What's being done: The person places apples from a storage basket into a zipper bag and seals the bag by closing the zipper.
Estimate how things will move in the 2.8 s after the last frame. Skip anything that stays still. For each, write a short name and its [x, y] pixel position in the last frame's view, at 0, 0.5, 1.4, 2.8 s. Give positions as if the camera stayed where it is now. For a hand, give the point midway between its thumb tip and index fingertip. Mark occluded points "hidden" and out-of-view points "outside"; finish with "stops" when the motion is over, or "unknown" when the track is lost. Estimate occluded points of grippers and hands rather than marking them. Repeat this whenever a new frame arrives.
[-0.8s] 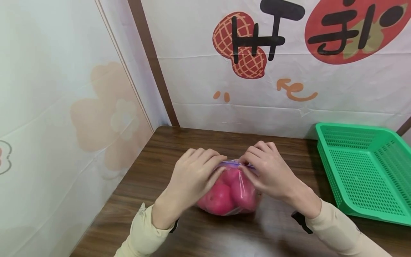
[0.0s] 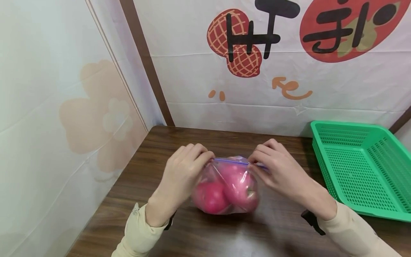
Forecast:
clear zipper bag of red apples: [226, 186] [221, 176] [196, 129] [189, 154]
left hand: [203, 157] [188, 149] [168, 108] [158, 173]
right hand: [242, 167] [255, 157] [219, 118] [202, 173]

